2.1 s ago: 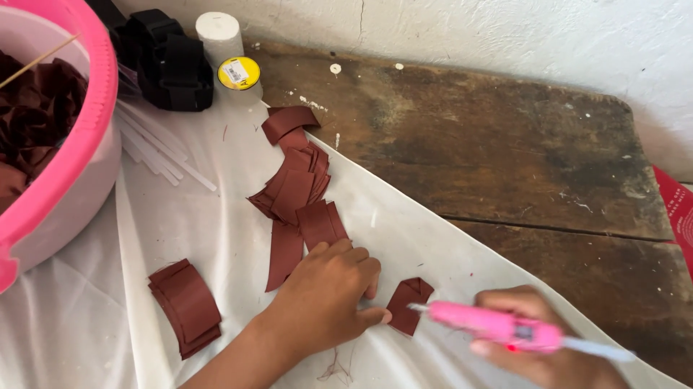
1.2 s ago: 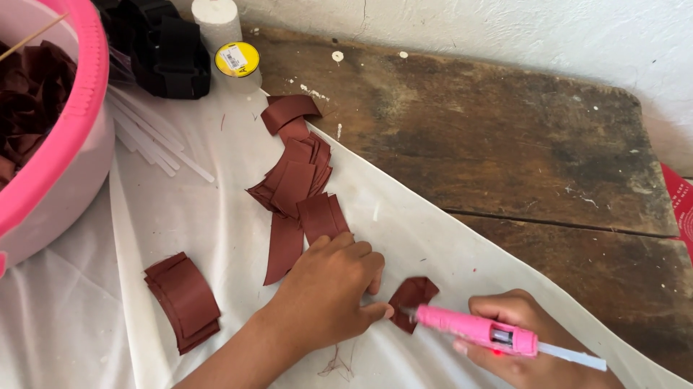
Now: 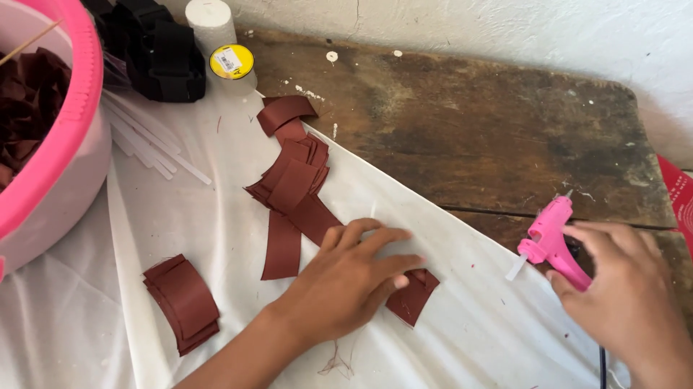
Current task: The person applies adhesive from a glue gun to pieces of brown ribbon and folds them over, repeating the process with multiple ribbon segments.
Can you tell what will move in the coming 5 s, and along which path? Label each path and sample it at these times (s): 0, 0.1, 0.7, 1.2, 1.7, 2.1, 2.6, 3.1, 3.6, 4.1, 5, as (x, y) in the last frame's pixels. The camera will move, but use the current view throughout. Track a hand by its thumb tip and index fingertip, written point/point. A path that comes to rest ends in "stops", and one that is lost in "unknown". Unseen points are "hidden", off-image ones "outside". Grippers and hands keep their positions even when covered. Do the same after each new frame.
pink glue gun: (552, 238) (562, 243) (562, 243) (562, 243) (562, 243) (562, 243) (562, 243) (562, 243) (556, 238) (621, 284) (527, 328)
brown ribbon piece: (413, 296) (417, 300) (419, 300) (432, 322) (440, 315) (437, 307) (436, 305) (439, 309) (446, 320) (439, 313) (443, 303)
left hand: (401, 278)/(420, 264) (408, 287)/(424, 273) (394, 286)/(385, 295) (413, 301)/(440, 296) (426, 314)/(435, 300) (428, 312)/(436, 301) (432, 307)/(438, 300) (434, 319)/(435, 300) (429, 304)/(448, 284) (434, 318)/(435, 288) (440, 314)/(438, 283)
right hand: (558, 278)/(566, 226) (533, 273)/(528, 257) (416, 339)/(424, 341) (479, 342)/(455, 347) (442, 343)/(444, 346) (453, 321)/(449, 328) (449, 320)/(449, 327) (451, 328)/(470, 327) (565, 278)/(586, 236) (600, 311)/(558, 255) (518, 337)/(544, 338)

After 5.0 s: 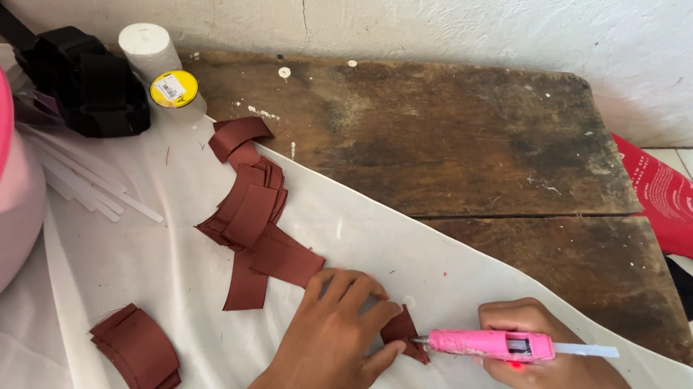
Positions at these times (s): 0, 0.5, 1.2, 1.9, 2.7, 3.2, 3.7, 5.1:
pink glue gun: (493, 345) (492, 347) (519, 265) stops
brown ribbon piece: (403, 333) (404, 333) (401, 328) (396, 324) (398, 323) (398, 320) (398, 316) (391, 295)
left hand: (401, 344)/(396, 312) (400, 344)/(395, 311) (399, 338)/(395, 304) (396, 339)/(393, 305) (387, 326)/(391, 304) (399, 331)/(396, 302) (395, 330)/(393, 297) (380, 302)/(381, 277)
right hand: (487, 352)/(510, 353) (493, 351)/(508, 356) (444, 339)/(448, 334) (416, 338)/(418, 343) (437, 336)/(422, 328) (444, 360)/(415, 334) (443, 354)/(412, 325) outside

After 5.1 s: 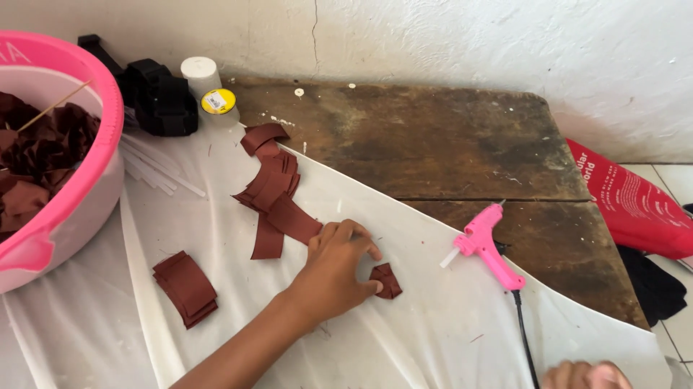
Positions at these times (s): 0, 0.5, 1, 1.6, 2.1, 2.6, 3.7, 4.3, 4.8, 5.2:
pink glue gun: (484, 240) (484, 240) (484, 240) (484, 240) (484, 240) (485, 259) (512, 308) (437, 386) (438, 372) (445, 385)
brown ribbon piece: (386, 281) (397, 285) (162, 231) hidden hidden hidden hidden hidden hidden hidden
brown ribbon piece: (186, 286) (186, 286) (186, 286) (200, 300) (182, 306) (369, 361) (374, 342) (370, 346) stops
left hand: (376, 287)/(376, 265) (379, 266)/(379, 283) (144, 268)/(139, 239) (226, 321)/(208, 283) (196, 290)/(199, 285) (327, 360)/(350, 348) (362, 362)/(360, 344) (362, 358)/(366, 340) stops

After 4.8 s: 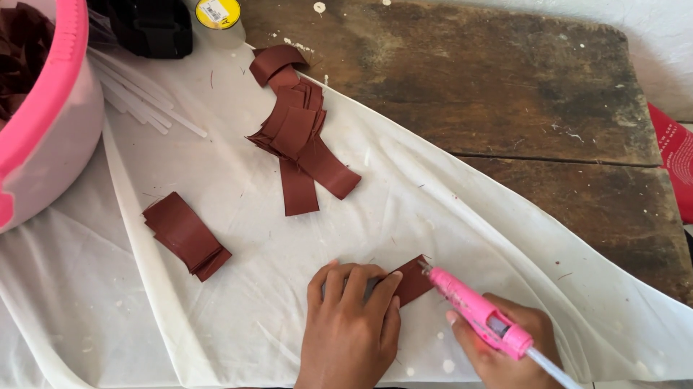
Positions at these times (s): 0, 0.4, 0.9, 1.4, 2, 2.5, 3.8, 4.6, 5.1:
pink glue gun: (479, 311) (483, 324) (518, 326) (594, 272) (580, 269) (580, 269) (580, 269) (580, 269) (585, 260)
brown ribbon piece: (408, 281) (408, 283) (412, 282) (409, 287) (404, 290) (392, 288) (391, 284) (401, 283) (436, 286)
left hand: (392, 294)/(398, 275) (392, 293)/(398, 275) (391, 293)/(399, 276) (394, 292)/(396, 279) (387, 293)/(397, 279) (386, 293)/(398, 279) (399, 279)/(405, 268) (401, 285)/(403, 264) (421, 310)/(428, 278)
right hand: (452, 314)/(462, 332) (453, 331)/(467, 345) (479, 342)/(470, 293) (577, 282)/(603, 259) (431, 281)/(428, 284) (419, 293)/(416, 295) (415, 331)/(403, 276) (479, 355)/(479, 292) (569, 283)/(671, 265)

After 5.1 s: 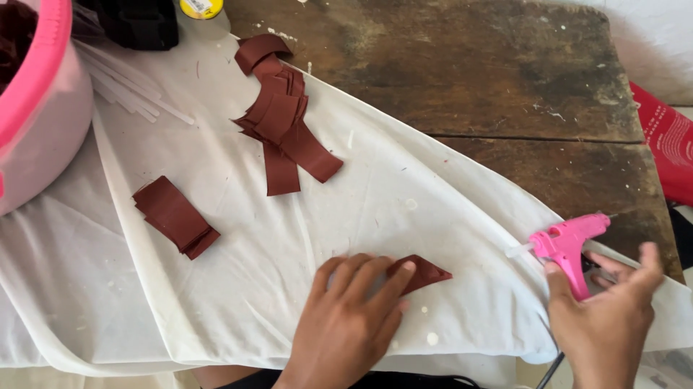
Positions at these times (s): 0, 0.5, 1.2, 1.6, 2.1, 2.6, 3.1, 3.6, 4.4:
pink glue gun: (568, 246) (572, 303) (486, 326) (491, 327) (563, 241) (566, 247) stops
brown ribbon piece: (418, 273) (401, 283) (402, 277) (404, 275) (397, 281) (393, 286) (395, 288) (391, 288) (387, 290)
left hand: (404, 296)/(409, 266) (385, 285)/(385, 273) (386, 281)/(394, 266) (385, 279)/(393, 264) (377, 287)/(394, 270) (373, 293)/(391, 274) (373, 292)/(391, 274) (375, 293)/(393, 275) (388, 289)/(394, 276)
right hand: (554, 269)/(652, 248) (544, 333)/(592, 258) (480, 342)/(511, 284) (487, 346)/(507, 281) (540, 265)/(588, 232) (425, 294)/(423, 240) (425, 290)/(420, 240) (411, 300)/(410, 244) (397, 302)/(398, 242)

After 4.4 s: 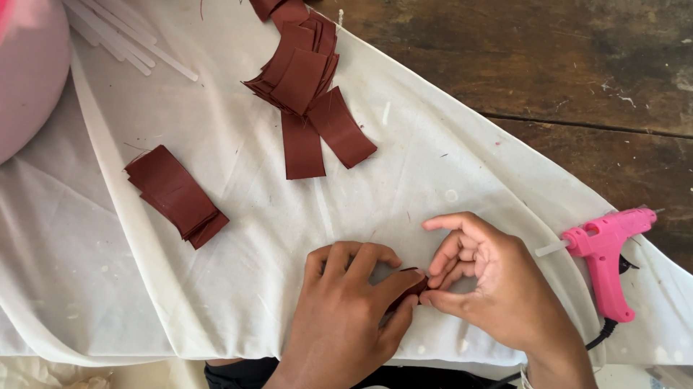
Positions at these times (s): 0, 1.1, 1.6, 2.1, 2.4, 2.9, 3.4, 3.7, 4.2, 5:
pink glue gun: (605, 251) (605, 251) (631, 245) outside (550, 381) (545, 375) (551, 375) (566, 371) (678, 261) (657, 268)
brown ribbon piece: (407, 290) (427, 296) (439, 301) (472, 305) (465, 298) (465, 298) (464, 297) (464, 296) (463, 300) (445, 288)
left hand: (411, 293)/(419, 277) (403, 294)/(419, 283) (409, 299)/(431, 275) (447, 322)/(458, 285) (444, 314)/(456, 298) (448, 311)/(458, 295) (448, 309)/(454, 294) (447, 308)/(454, 294) (444, 310)/(450, 294) (444, 313)/(447, 300)
right hand: (416, 301)/(421, 234) (455, 290)/(467, 246) (612, 288)/(643, 253) (644, 287)/(679, 322) (518, 382)/outside (510, 383)/outside (515, 375)/outside (528, 374)/outside (620, 292)/(640, 276) (469, 308)/(466, 313)

